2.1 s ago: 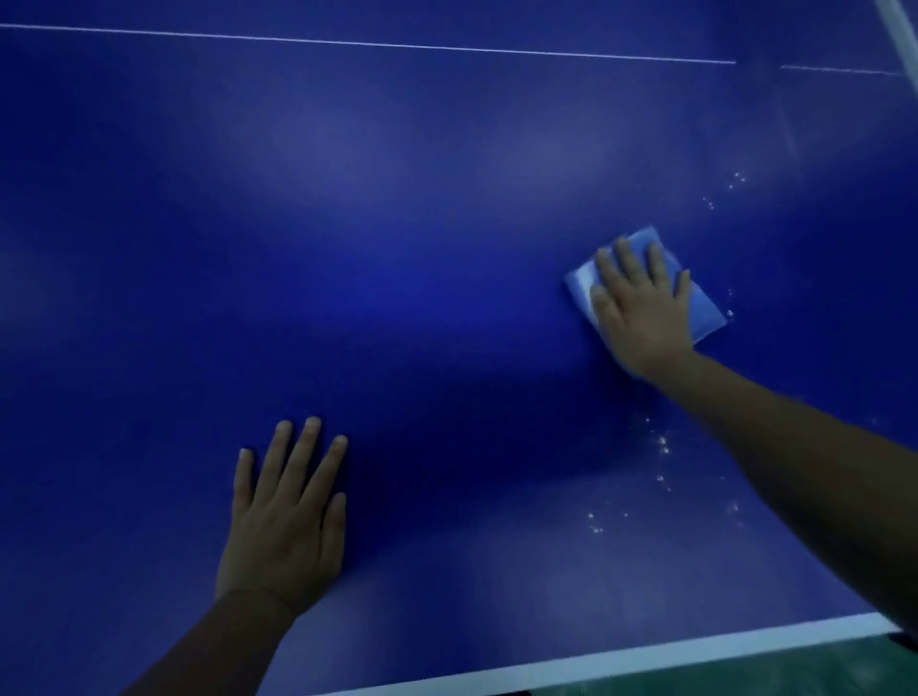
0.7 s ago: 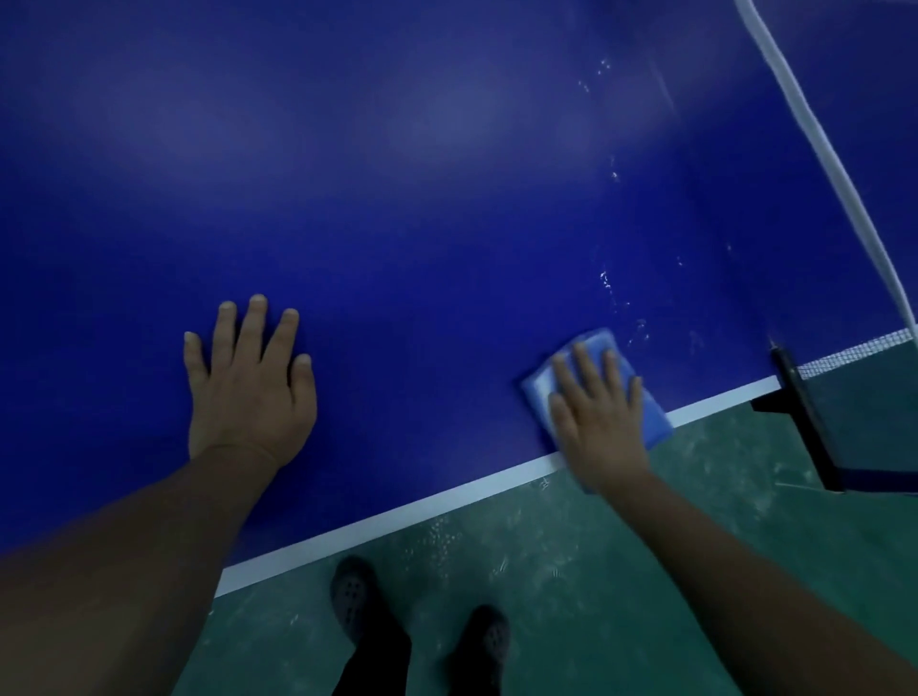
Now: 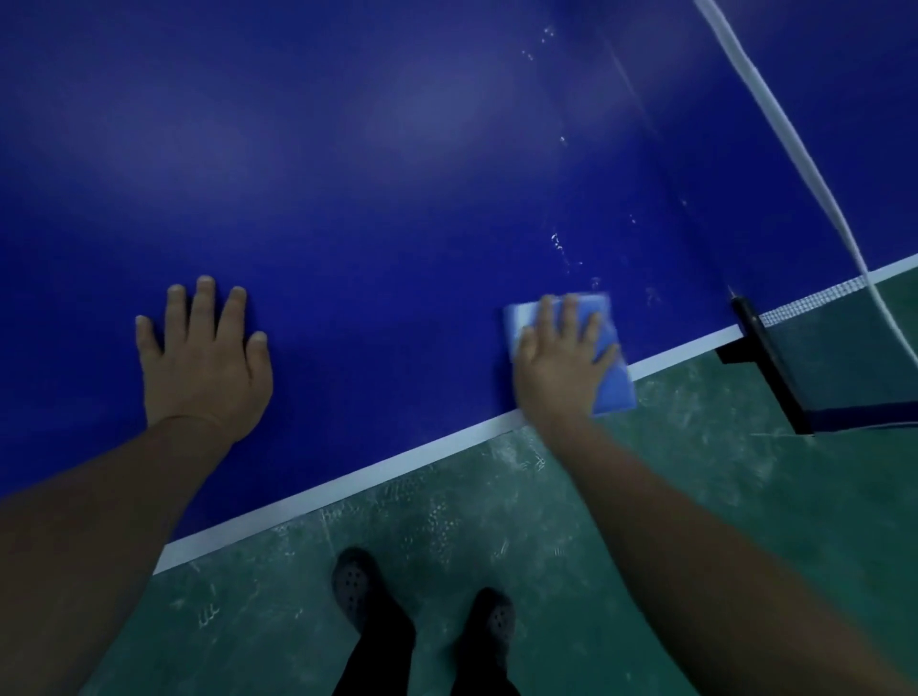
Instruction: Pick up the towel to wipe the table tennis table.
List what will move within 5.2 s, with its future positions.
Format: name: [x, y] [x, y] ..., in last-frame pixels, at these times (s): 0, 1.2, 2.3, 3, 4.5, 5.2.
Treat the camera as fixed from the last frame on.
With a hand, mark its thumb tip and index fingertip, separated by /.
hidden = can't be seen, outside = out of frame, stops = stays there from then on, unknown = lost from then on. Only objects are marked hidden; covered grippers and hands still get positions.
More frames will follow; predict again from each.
folded blue towel: [569, 356] [665, 321] [636, 319] [520, 97] outside [557, 29]
left hand: [250, 333]/[224, 293] [394, 362]/[367, 329] [399, 363]/[370, 325] [410, 96]/[378, 63] [408, 94]/[374, 79] [409, 90]/[375, 78]
right hand: [533, 327]/[549, 297] [643, 283]/[667, 268] [597, 297]/[607, 272] [494, 112]/[469, 95] outside [524, 6]/outside

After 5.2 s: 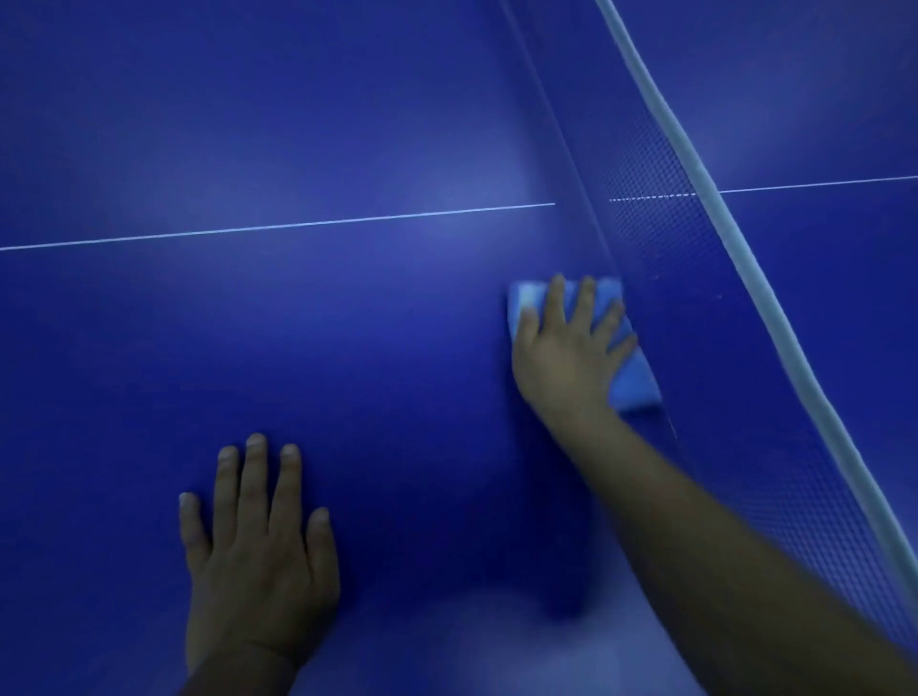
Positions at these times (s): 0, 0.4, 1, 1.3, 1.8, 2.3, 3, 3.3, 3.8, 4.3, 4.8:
folded blue towel: [582, 344] [653, 519] [707, 671] [538, 580] outside outside [568, 511] [564, 314] [635, 406] outside outside
left hand: [317, 508]/[282, 450] [319, 509]/[281, 448] [323, 507]/[280, 446] [314, 540]/[289, 469] outside/[331, 637] outside/[332, 635] [415, 672]/[414, 579] [415, 677]/[412, 582] [420, 676]/[414, 583] [420, 684]/[414, 579] outside
right hand: [535, 315]/[565, 287] [606, 484]/[634, 445] [664, 605]/[702, 570] [480, 560]/[504, 497] outside/[527, 666] outside [509, 491]/[528, 439] [522, 292]/[539, 267] [602, 370]/[633, 344] outside outside

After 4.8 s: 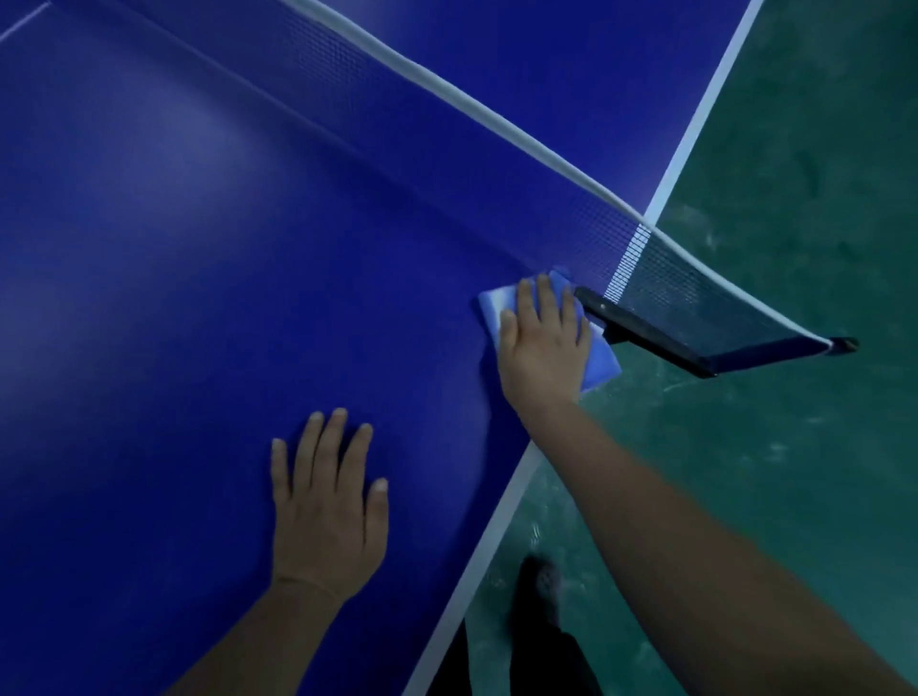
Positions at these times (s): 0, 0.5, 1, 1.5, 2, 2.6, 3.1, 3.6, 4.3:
folded blue towel: [549, 336] [630, 429] [494, 482] [427, 425] [348, 423] [577, 338] [483, 434] [390, 570] outside
left hand: [373, 476]/[355, 432] [376, 478]/[357, 431] [371, 478]/[353, 433] [258, 546]/[228, 508] [254, 547]/[227, 510] [363, 630]/[329, 590] [421, 689]/[376, 660] outside outside
right hand: [513, 313]/[529, 285] [640, 418]/[639, 402] [483, 502]/[476, 475] [408, 442]/[398, 419] [329, 440]/[315, 423] [607, 375]/[587, 352] [486, 452]/[460, 441] [398, 593]/[358, 587] outside

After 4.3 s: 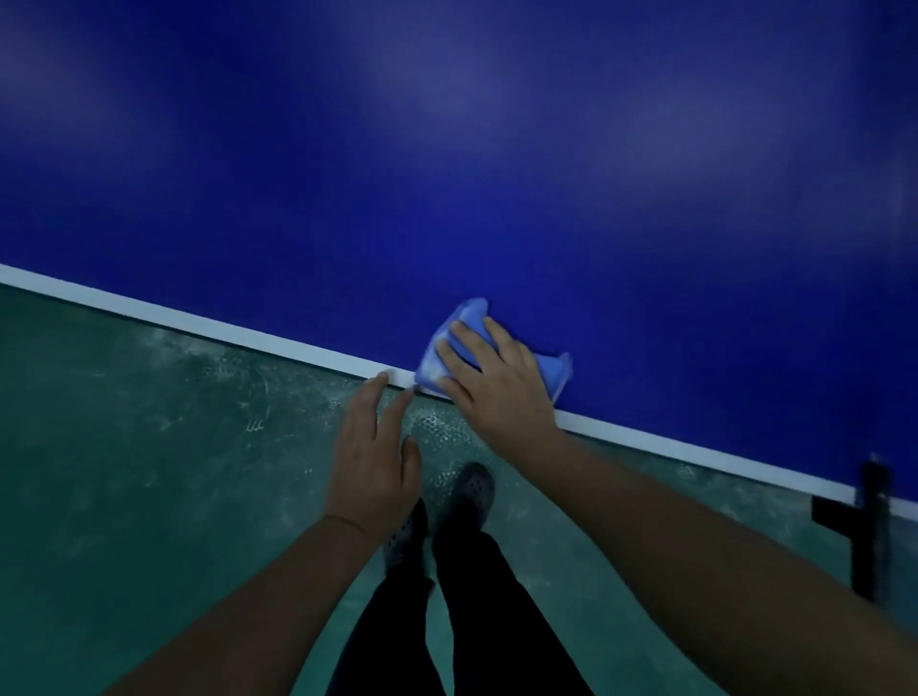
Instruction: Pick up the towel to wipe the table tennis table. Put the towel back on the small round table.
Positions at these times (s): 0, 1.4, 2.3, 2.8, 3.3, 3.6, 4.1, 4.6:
folded blue towel: [488, 359] outside outside outside outside outside outside outside
left hand: [408, 440]/[407, 398] outside outside outside outside outside outside outside
right hand: [448, 380]/[451, 349] outside outside outside outside outside outside outside

